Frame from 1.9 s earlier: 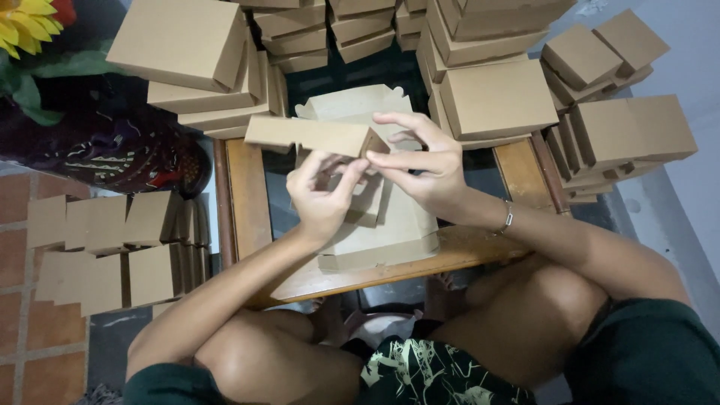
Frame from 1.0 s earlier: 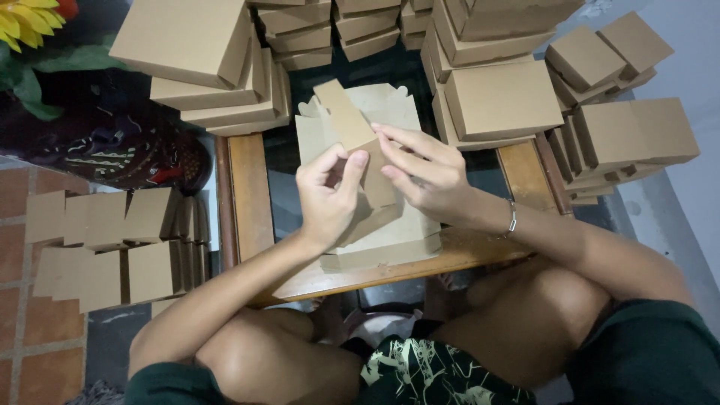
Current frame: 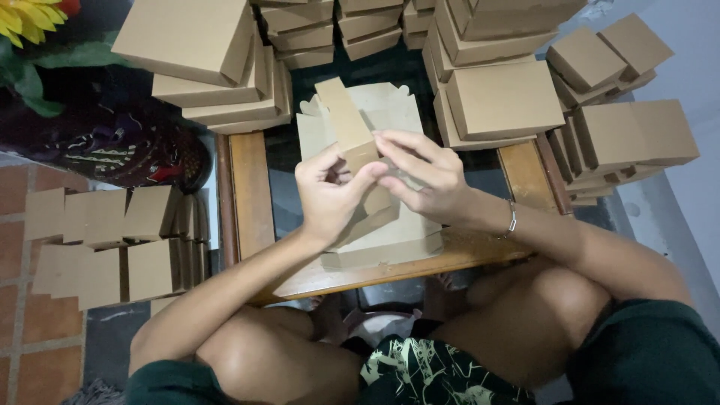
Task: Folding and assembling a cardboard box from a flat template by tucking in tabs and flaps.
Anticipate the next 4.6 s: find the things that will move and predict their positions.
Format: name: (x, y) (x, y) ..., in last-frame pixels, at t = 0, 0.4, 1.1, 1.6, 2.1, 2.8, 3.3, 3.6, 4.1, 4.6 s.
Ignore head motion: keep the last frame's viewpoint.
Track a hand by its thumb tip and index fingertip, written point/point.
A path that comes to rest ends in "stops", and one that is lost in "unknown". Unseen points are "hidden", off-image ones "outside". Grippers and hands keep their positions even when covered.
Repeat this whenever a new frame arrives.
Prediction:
brown cardboard box with hinged lid: (358, 155) (354, 156) (352, 149) (353, 146) (352, 147) (344, 141) (345, 136) (344, 139) (347, 148) (354, 159)
left hand: (377, 162)/(366, 164) (387, 148)/(370, 181) (376, 153)/(366, 174) (366, 148)/(349, 165) (366, 152)/(347, 164) (416, 190)/(403, 198) (388, 179)/(391, 185) (394, 179)/(388, 181) (401, 213)/(399, 181) (346, 180)/(324, 121)
right hand: (377, 173)/(374, 143) (375, 175)/(373, 144) (374, 169)/(375, 142) (371, 175)/(372, 147) (369, 176)/(371, 146) (468, 123)/(403, 100) (427, 119)/(430, 80) (412, 132)/(414, 93) (407, 139)/(398, 114) (416, 139)/(402, 118)

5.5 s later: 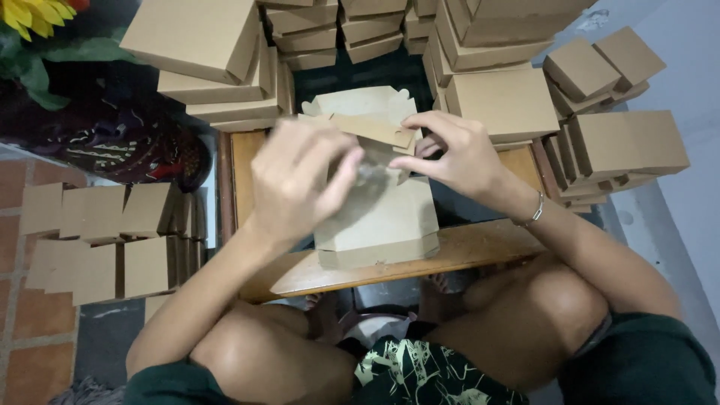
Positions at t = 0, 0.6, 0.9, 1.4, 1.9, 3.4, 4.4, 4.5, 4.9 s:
brown cardboard box with hinged lid: (362, 155) (347, 158) (341, 160) (334, 165) stops
left hand: (357, 153)/(353, 147) (435, 239)/(438, 237) (401, 162)/(407, 156) (400, 156)/(406, 152) (404, 160)/(404, 154) (401, 166)/(399, 158) (399, 167)/(398, 163) (394, 163)/(395, 156) (398, 167)/(397, 158)
right hand: (397, 159)/(402, 127) (400, 143)/(395, 136) (400, 143)/(393, 138) (401, 149)/(392, 145) (400, 144)/(393, 145) (402, 151)/(397, 153) (398, 153)/(392, 153) stops

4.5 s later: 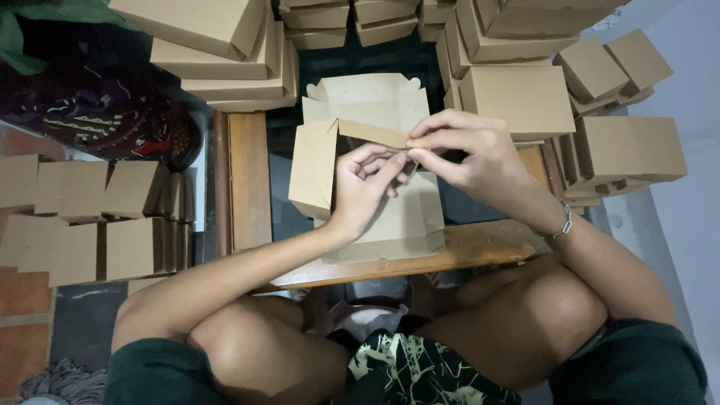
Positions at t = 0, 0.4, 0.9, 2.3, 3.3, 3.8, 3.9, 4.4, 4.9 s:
brown cardboard box with hinged lid: (340, 159) (338, 158) (338, 159) (348, 161) (361, 146) (362, 142) stops
left hand: (406, 156)/(407, 149) (409, 161)/(408, 151) (410, 163)/(406, 150) (381, 213)/(387, 213) (393, 199)/(399, 187) (413, 175)/(402, 145) (409, 168)/(401, 141) (398, 163)/(398, 139) (397, 161)/(397, 145)
right hand: (414, 146)/(408, 146) (412, 149)/(410, 150) (411, 153)/(406, 157) (393, 114)/(381, 110) (399, 117)/(401, 117) (396, 113)/(406, 119) (396, 112)/(404, 118) (413, 118)/(407, 122) (401, 111)/(404, 117)

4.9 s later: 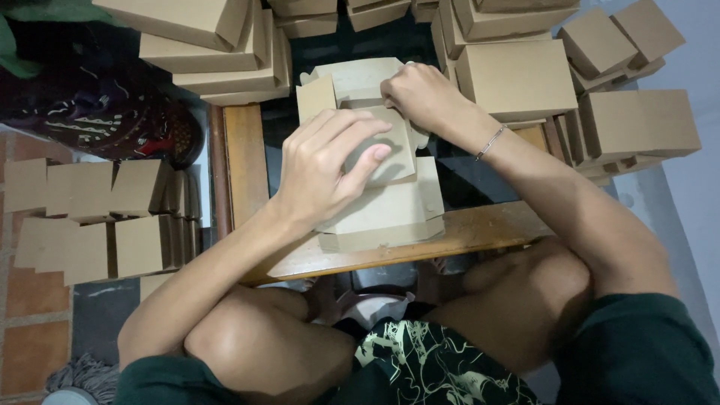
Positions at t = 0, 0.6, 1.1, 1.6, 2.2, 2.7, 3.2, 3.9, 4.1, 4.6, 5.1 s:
brown cardboard box with hinged lid: (362, 129) (364, 127) (364, 128) (363, 128) (363, 127) (363, 128) (362, 128) (360, 130) (360, 126) (366, 148) (377, 83)
left hand: (386, 146)/(386, 130) (385, 144)/(384, 130) (384, 144)/(385, 133) (384, 143)/(385, 137) (384, 142)/(383, 138) (384, 144)/(383, 139) (383, 144)/(384, 137) (386, 145)/(389, 139) (386, 146)/(393, 140) (354, 144)/(368, 117) (338, 132)/(294, 41)
right hand: (396, 97)/(399, 103) (399, 88)/(397, 96) (396, 93)/(395, 100) (401, 91)/(394, 102) (395, 94)/(394, 104) (400, 96)/(398, 105) (400, 98)/(397, 105) (383, 105)/(387, 105) (395, 161)/(407, 155) (406, 191)/(413, 187) (436, 141)/(436, 134)

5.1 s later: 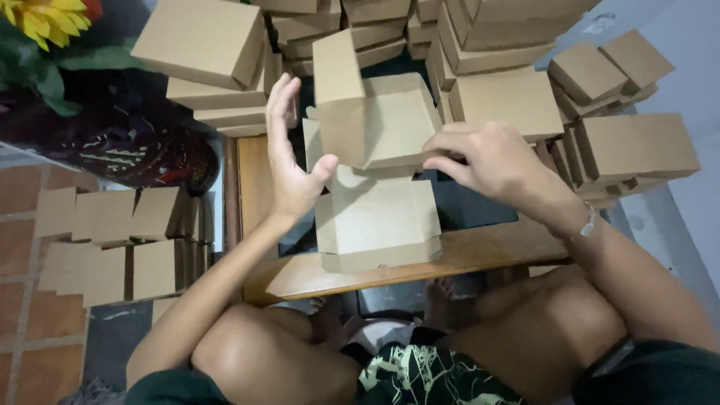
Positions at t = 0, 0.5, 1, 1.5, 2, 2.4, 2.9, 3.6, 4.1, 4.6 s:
brown cardboard box with hinged lid: (371, 115) (366, 121) (380, 139) (394, 169) (382, 170) (384, 167) (385, 170) (385, 172) (372, 195) (373, 198)
left hand: (331, 158)/(296, 82) (366, 183)/(291, 75) (368, 205)/(326, 92) (380, 249)/(376, 128) (375, 237)/(383, 159) (374, 228)/(385, 163) (370, 227)/(382, 170) (339, 223)/(360, 149) (350, 140)/(353, 123) (362, 149)/(360, 129)
right hand: (426, 165)/(427, 159) (425, 174)/(423, 158) (422, 190)/(414, 128) (433, 259)/(413, 101) (420, 253)/(393, 114) (422, 247)/(403, 114) (424, 255)/(408, 118) (416, 264)/(421, 118) (398, 282)/(397, 147) (401, 287)/(398, 149)

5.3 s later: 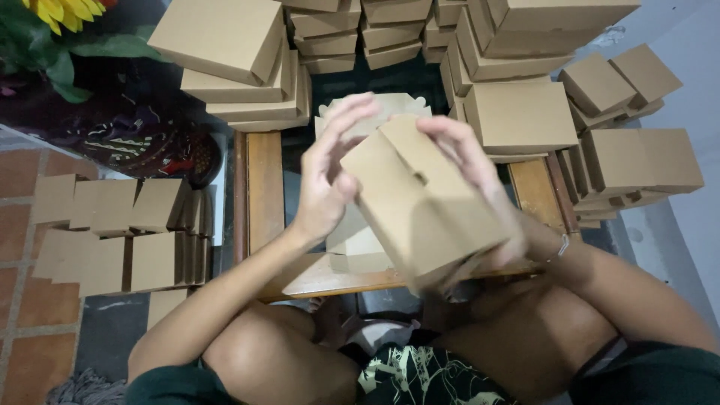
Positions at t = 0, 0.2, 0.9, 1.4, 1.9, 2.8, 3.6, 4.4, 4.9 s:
brown cardboard box with hinged lid: (421, 202) (420, 188) (404, 144) (395, 144) (393, 149) (389, 155) (386, 157) (383, 154) (396, 122)
left hand: (347, 183)/(379, 113) (365, 195)/(366, 88) (394, 167)/(341, 82) (399, 177)/(367, 137) (406, 181)/(358, 106) (392, 179)/(370, 135) (392, 179)/(375, 146) (395, 179)/(365, 152) (387, 162)/(323, 73)
right hand: (461, 267)/(423, 126) (473, 153)/(431, 105) (443, 148)/(461, 82) (408, 158)/(415, 102) (407, 174)/(431, 90) (412, 164)/(411, 118) (391, 178)/(396, 126) (381, 177)/(381, 129) (418, 136)/(449, 85)

